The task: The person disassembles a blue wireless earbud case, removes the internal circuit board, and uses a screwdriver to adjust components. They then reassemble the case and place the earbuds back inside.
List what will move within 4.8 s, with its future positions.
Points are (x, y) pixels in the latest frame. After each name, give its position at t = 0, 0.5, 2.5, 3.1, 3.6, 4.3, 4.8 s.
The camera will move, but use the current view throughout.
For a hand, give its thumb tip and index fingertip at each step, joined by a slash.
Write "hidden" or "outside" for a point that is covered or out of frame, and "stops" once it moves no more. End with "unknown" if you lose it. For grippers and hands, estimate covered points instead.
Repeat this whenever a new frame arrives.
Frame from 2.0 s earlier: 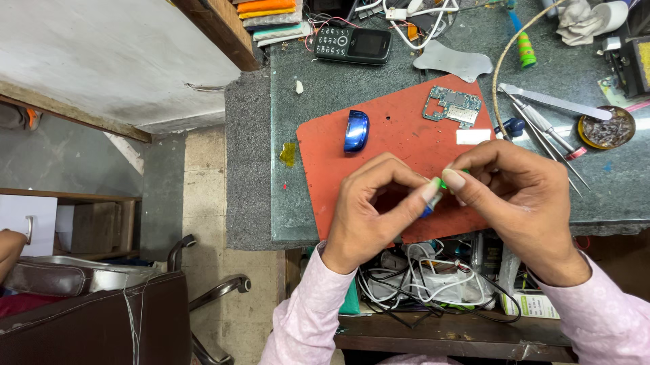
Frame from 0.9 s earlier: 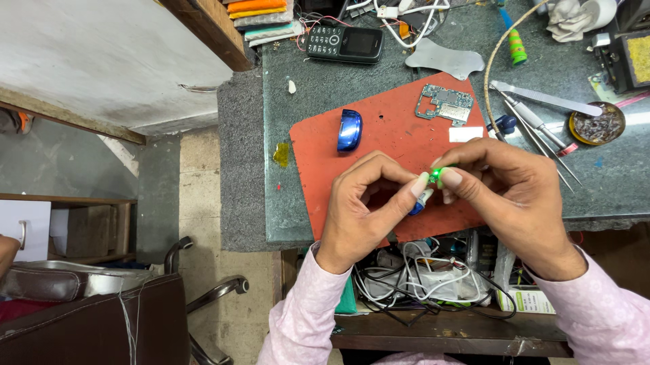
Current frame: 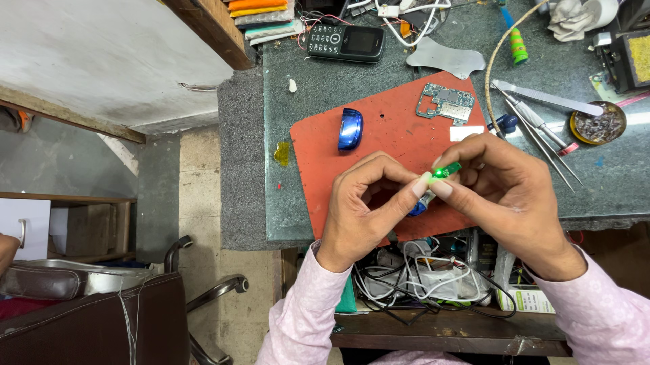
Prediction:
blue earbud case lid with inner tray: (420, 205) (421, 204) (418, 192) (417, 196) (421, 196) (424, 195) (429, 192)
small green circuit board: (445, 171) (444, 171) (433, 172) (435, 174) (435, 177) (416, 166) (416, 163)
left hand: (421, 189)/(418, 189) (421, 191)/(420, 188) (413, 185)/(413, 168) (413, 185)/(416, 170) (415, 189)/(417, 172) (411, 180)/(418, 157) (416, 179)/(419, 146)
right hand: (442, 189)/(444, 167) (442, 188)/(444, 169) (458, 176)/(451, 163) (457, 175)/(454, 161) (458, 177)/(454, 163) (544, 99)/(543, 95) (507, 135)/(514, 115)

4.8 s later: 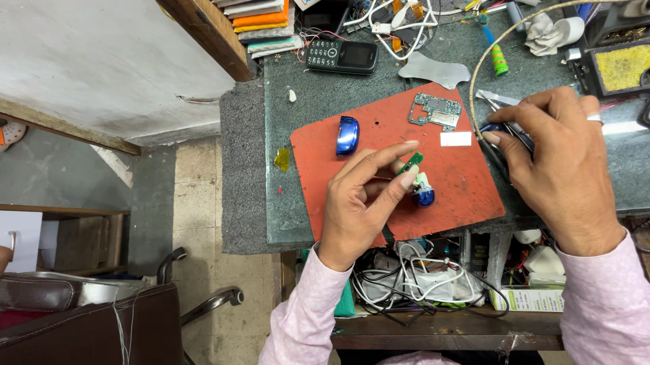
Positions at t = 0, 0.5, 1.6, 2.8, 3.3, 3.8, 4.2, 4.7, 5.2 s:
blue earbud case lid with inner tray: (424, 191) (421, 186) (418, 184) (430, 177) (419, 171) (417, 172) (422, 174) (422, 174) (415, 165)
small green circuit board: (410, 164) (401, 164) (395, 166) (402, 180) (422, 207) (422, 200) (422, 205) (427, 206) (421, 197)
blue earbud: hidden hidden (453, 154) hidden hidden hidden hidden hidden (429, 180)
blue earbud: (494, 128) (483, 126) hidden hidden hidden hidden hidden hidden (462, 151)
left hand: (411, 179)/(412, 149) (408, 180)/(399, 157) (405, 172)/(397, 157) (383, 165)/(411, 159) (410, 190)/(405, 144) (413, 193)/(412, 154) (412, 194)/(411, 154) (415, 193)/(418, 148) (411, 186)/(411, 141)
right hand: (493, 139)/(498, 120) (474, 136)/(483, 115) (460, 161)/(466, 145) (445, 190)/(437, 160) (451, 183)/(435, 155) (438, 193)/(435, 163) (448, 188)/(442, 158) (455, 182)/(450, 154) (442, 191)/(437, 167)

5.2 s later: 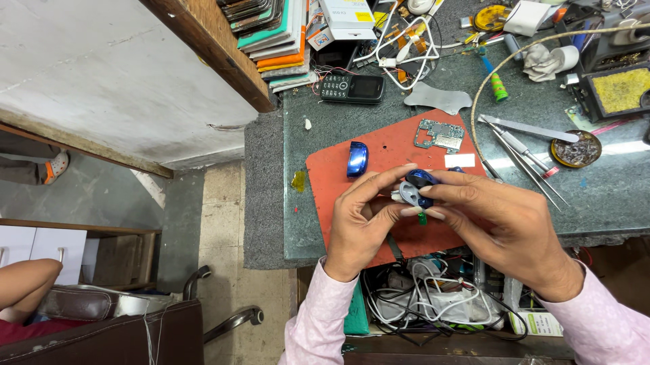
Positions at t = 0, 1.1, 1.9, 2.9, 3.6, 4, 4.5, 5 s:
blue earbud case lid with inner tray: (415, 189) (417, 187) (407, 187) (441, 182) (439, 184) (437, 183) (434, 183) (429, 187)
small green circuit board: (421, 218) (418, 214) (415, 215) (428, 205) (424, 192) (416, 196) (412, 191) (406, 185)
blue earbud: (428, 202) (434, 195) (445, 189) hidden hidden hidden hidden (448, 182)
left hand: (412, 207)/(411, 166) (411, 204)/(410, 165) (409, 203)/(399, 159) (436, 232)/(416, 160) (412, 199)/(412, 183) (415, 204)/(412, 178) (412, 202)/(408, 176) (406, 198)/(406, 168)
right hand: (442, 212)/(435, 190) (448, 210)/(451, 194) (459, 201)/(455, 181) (444, 200)/(446, 165) (443, 202)/(447, 167) (444, 197)/(446, 170) (440, 199)/(441, 173) (446, 196)/(446, 174)

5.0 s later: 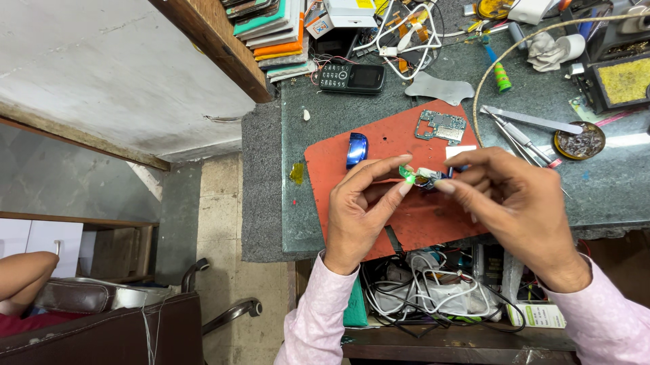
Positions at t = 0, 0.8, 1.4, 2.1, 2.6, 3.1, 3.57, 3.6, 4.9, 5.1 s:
blue earbud case lid with inner tray: (431, 177) (437, 197) (435, 203) (436, 204) (435, 204) (434, 205) (434, 200) (434, 199) hidden hidden
small green circuit board: (407, 175) (427, 190) (429, 193) (431, 194) (431, 194) (428, 193) (429, 193) (428, 192) (433, 199) (433, 199)
blue earbud: (450, 172) (442, 184) (441, 184) (439, 183) (440, 182) (439, 185) (444, 185) (445, 184) (444, 191) (443, 192)
left hand: (408, 188)/(407, 158) (417, 200)/(420, 175) (421, 203)/(422, 177) (423, 205)/(425, 177) (421, 204)/(422, 176) (419, 203)/(421, 175) (420, 202)/(422, 183) (421, 202)/(423, 184) (425, 208)/(427, 197) (425, 208)/(426, 196)
right hand: (448, 187)/(448, 165) (454, 188)/(445, 174) (455, 186)/(442, 174) (456, 183)/(440, 174) (456, 184)/(441, 173) (454, 190)/(445, 176) (457, 191)/(448, 176) (458, 191)/(449, 174) (456, 192)/(444, 176) (455, 193)/(444, 178)

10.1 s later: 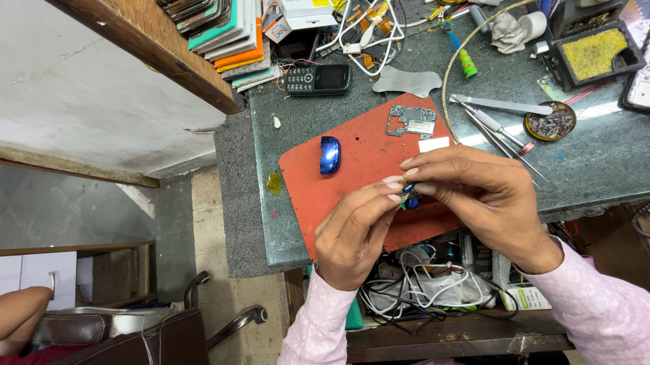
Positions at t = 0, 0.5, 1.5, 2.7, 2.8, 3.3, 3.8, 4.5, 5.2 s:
blue earbud case lid with inner tray: (412, 203) (413, 202) (413, 203) hidden hidden (376, 190) (376, 192) (377, 193) (382, 192)
small green circuit board: (403, 201) (405, 201) (405, 198) (405, 192) (406, 196) (397, 209) (398, 211) (397, 212) (393, 217)
blue earbud: (409, 188) (410, 187) (409, 188) (400, 175) (404, 170) stops
left hand: (398, 203)/(393, 195) (399, 204)/(394, 196) (398, 202)/(393, 193) (398, 203)/(385, 163) (401, 205)/(393, 168) (382, 205)/(384, 190) (384, 207)/(384, 195) stops
right hand: (428, 188)/(414, 174) (427, 187)/(415, 172) (424, 190)/(414, 173) (422, 195)/(412, 172) (422, 199)/(411, 179) (419, 211)/(415, 204) (419, 214)/(413, 208) (418, 215)/(415, 209) (422, 231)/(408, 223)

